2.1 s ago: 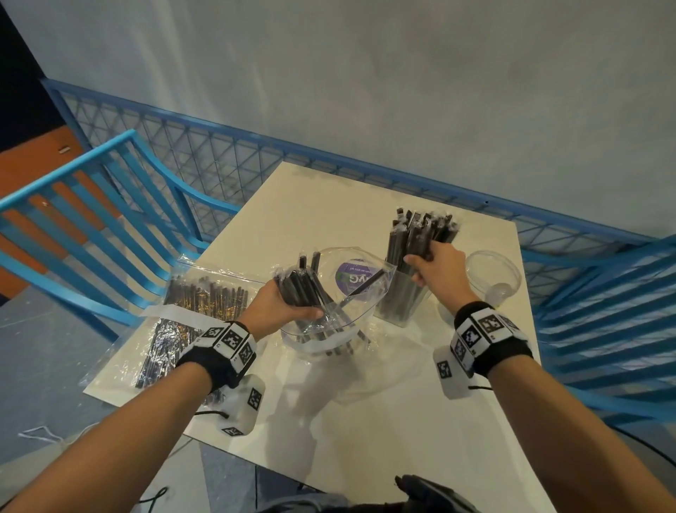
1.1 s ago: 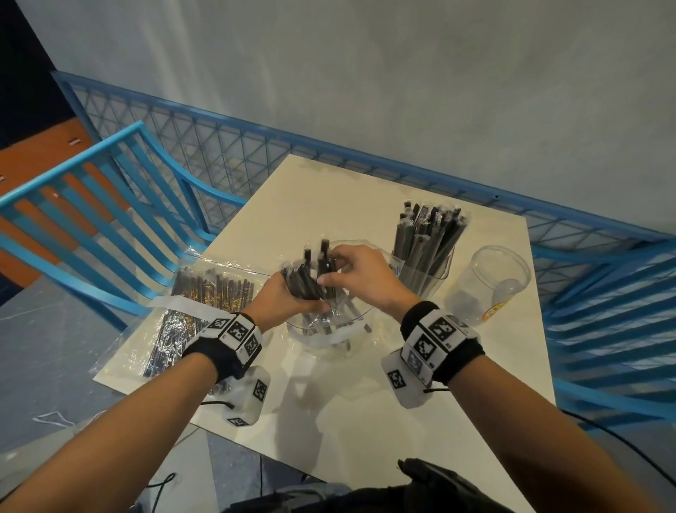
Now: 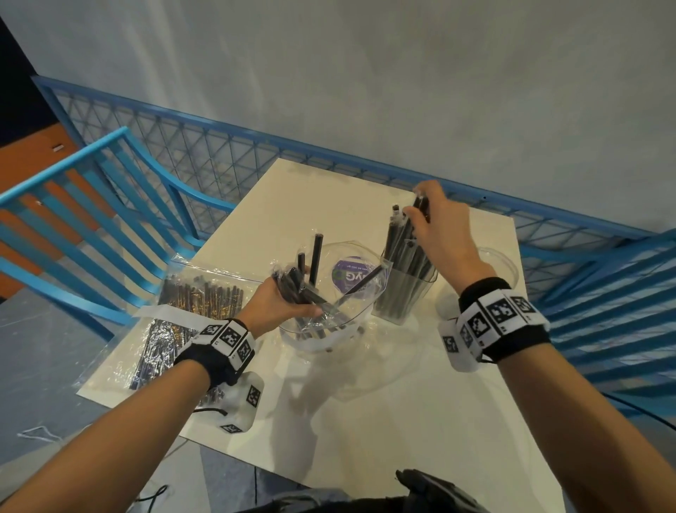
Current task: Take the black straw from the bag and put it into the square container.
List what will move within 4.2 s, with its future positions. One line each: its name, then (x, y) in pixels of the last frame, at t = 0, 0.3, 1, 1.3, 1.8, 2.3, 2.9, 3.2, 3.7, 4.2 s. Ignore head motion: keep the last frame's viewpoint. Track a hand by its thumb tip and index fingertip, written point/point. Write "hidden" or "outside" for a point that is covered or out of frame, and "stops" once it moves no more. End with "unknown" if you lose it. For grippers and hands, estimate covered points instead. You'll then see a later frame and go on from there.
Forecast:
clear plastic zip bag: (332, 303) (332, 303) (332, 303) (327, 318) (331, 304) (332, 304) (332, 304) (331, 305) (332, 304) (329, 318)
pair of black straws: hidden hidden hidden (313, 274) (368, 224) (492, 160) (445, 213) (418, 250) hidden hidden
left hand: (319, 313)/(311, 288) (318, 311)/(312, 295) (317, 311)/(312, 294) (317, 316)/(315, 293) (322, 314)/(318, 276) (319, 316)/(315, 279) (320, 317)/(318, 280) (318, 318)/(315, 281) (321, 317)/(317, 280) (321, 318)/(317, 289)
right hand: (410, 201)/(416, 187) (397, 230)/(402, 230) (392, 218)/(386, 206) (300, 302)/(309, 271) (362, 197)/(370, 192) (502, 114)/(508, 120) (440, 185)/(448, 181) (405, 250)/(410, 245) (421, 224)/(416, 222) (318, 304)/(319, 274)

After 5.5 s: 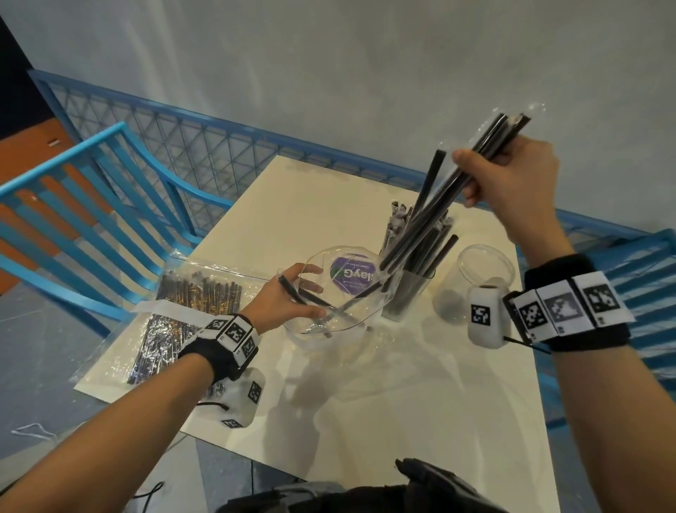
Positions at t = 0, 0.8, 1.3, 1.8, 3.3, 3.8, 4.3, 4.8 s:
clear plastic zip bag: (334, 301) (336, 306) (330, 315) (332, 310) (335, 305) (336, 303) (329, 320) (337, 313)
bunch of black straws: (452, 193) (357, 265) (331, 279) (335, 262) (417, 250) hidden hidden hidden
few black straws: hidden (283, 283) (283, 273) (284, 281) (289, 282) (291, 279) (298, 285) (320, 292)
left hand: (324, 317)/(322, 274) (336, 292)/(330, 264) (328, 294)/(326, 277) (334, 293)/(327, 273) (323, 298)/(321, 270) (325, 296)/(323, 268) (328, 310)/(324, 280) (315, 307)/(319, 266)
right hand: (456, 149)/(465, 157) (340, 240)/(346, 230) (290, 273)/(290, 258) (302, 246)/(306, 242) (422, 201)/(427, 158) (414, 230)/(408, 213) (293, 273)/(292, 273) (318, 301)/(317, 281)

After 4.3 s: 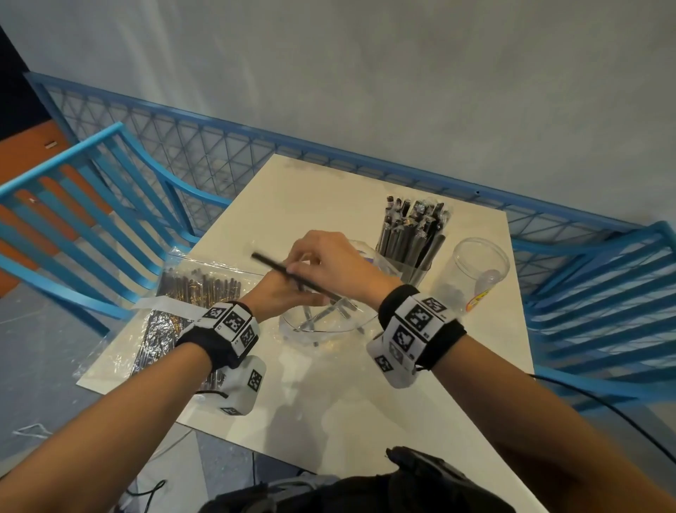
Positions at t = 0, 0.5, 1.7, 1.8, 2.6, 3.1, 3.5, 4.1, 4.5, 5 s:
clear plastic zip bag: (327, 312) (336, 306) (326, 294) (327, 293) (332, 292) (316, 300) (319, 301) (328, 303) (331, 294) (327, 293)
few black straws: (296, 277) (318, 285) (462, 182) (432, 212) hidden hidden hidden hidden hidden hidden
pair of black straws: hidden hidden (310, 306) (311, 305) (314, 305) (298, 308) (300, 304) (326, 260) (471, 153) (414, 226)
left hand: (326, 302)/(322, 273) (313, 300)/(317, 260) (305, 291)/(303, 259) (306, 291)/(303, 259) (314, 289)/(310, 256) (297, 287)/(300, 262) (305, 256)/(305, 259) (316, 311)/(315, 263) (313, 306)/(308, 263) (308, 305)/(303, 263)
right hand: (291, 265)/(290, 266) (317, 294)/(315, 275) (463, 149)/(468, 149) (426, 180)/(433, 180) (397, 232)/(391, 233) (318, 295)/(324, 284) (313, 281)/(323, 275) (319, 236)/(328, 233) (467, 116)/(479, 118) (408, 210)/(428, 201)

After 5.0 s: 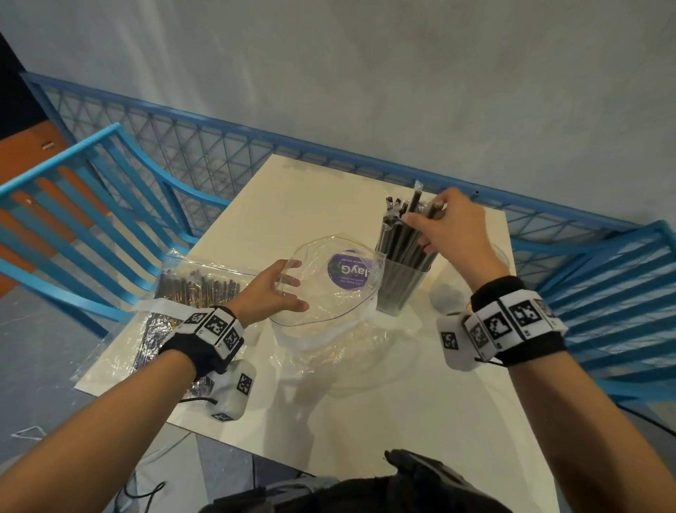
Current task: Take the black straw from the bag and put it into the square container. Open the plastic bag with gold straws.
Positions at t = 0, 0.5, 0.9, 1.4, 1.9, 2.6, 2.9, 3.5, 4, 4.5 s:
clear plastic zip bag: (326, 294) (329, 294) (337, 299) (360, 314) (457, 368) (451, 398) stops
plastic bag of gold straws: (174, 316) (174, 316) (174, 316) (174, 316) (174, 316) (174, 316) (174, 316) (174, 316) (174, 316) (191, 326)
left hand: (307, 307)/(302, 265) (310, 307)/(306, 266) (318, 313)/(314, 272) (337, 322)/(340, 287) (471, 397)/(473, 346) (413, 261)/(385, 211) (394, 253)/(384, 183) (393, 255)/(394, 186) (286, 252)/(274, 214) (170, 311)/(140, 301)
right hand: (407, 211)/(427, 202) (384, 244)/(398, 211) (410, 208)/(423, 183) (453, 207)/(462, 183) (503, 361)/(499, 355) (498, 294)/(494, 260) (423, 257)/(455, 199) (438, 261)/(442, 203) (311, 246)/(303, 235) (246, 313)/(262, 286)

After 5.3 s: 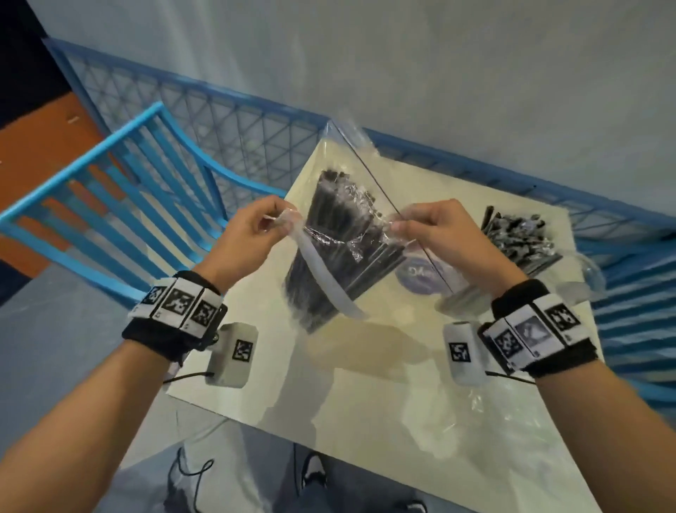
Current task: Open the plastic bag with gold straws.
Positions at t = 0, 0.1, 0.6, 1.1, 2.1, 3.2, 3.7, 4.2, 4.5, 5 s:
plastic bag of gold straws: (343, 243) (365, 249) (426, 306) (445, 333) (388, 317) (393, 318) (389, 293) (376, 286) (393, 263) (368, 283)
left hand: (293, 224)/(300, 216) (295, 221)/(292, 197) (442, 245)/(418, 250) (448, 282)/(446, 280) (421, 245)/(406, 253) (416, 271)/(406, 252) (413, 269)/(402, 255) (326, 247)/(361, 212) (387, 263)/(395, 192) (356, 286)/(363, 241)
right hand: (392, 226)/(383, 226) (401, 233)/(394, 228) (412, 271)/(417, 270) (450, 282)/(442, 282) (419, 257)/(409, 273) (412, 252)/(412, 257) (426, 273)/(424, 276) (456, 285)/(465, 260) (403, 259)/(411, 252) (373, 303)/(434, 231)

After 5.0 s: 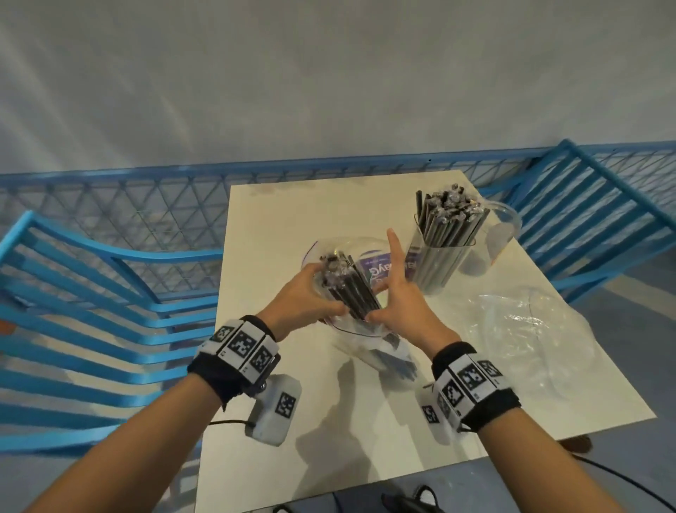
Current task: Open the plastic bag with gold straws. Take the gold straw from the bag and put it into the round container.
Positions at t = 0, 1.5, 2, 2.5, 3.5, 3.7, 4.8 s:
plastic bag of gold straws: (357, 301) (360, 298) (359, 307) (392, 291) (444, 295) (443, 294) (433, 293)
bunch of wrapped gold straws: hidden hidden hidden (411, 268) (497, 253) (486, 266) (611, 127)
left hand: (346, 309)/(330, 266) (322, 276)/(345, 266) (371, 322)/(362, 267) (404, 297)/(388, 251) (450, 308)/(445, 270) (454, 308)/(444, 266) (455, 296)/(407, 263)
right hand: (367, 317)/(392, 231) (359, 310)/(379, 270) (357, 294)/(371, 256) (411, 270)/(413, 261) (497, 221)/(503, 221) (481, 247)/(468, 232) outside/(665, 59)

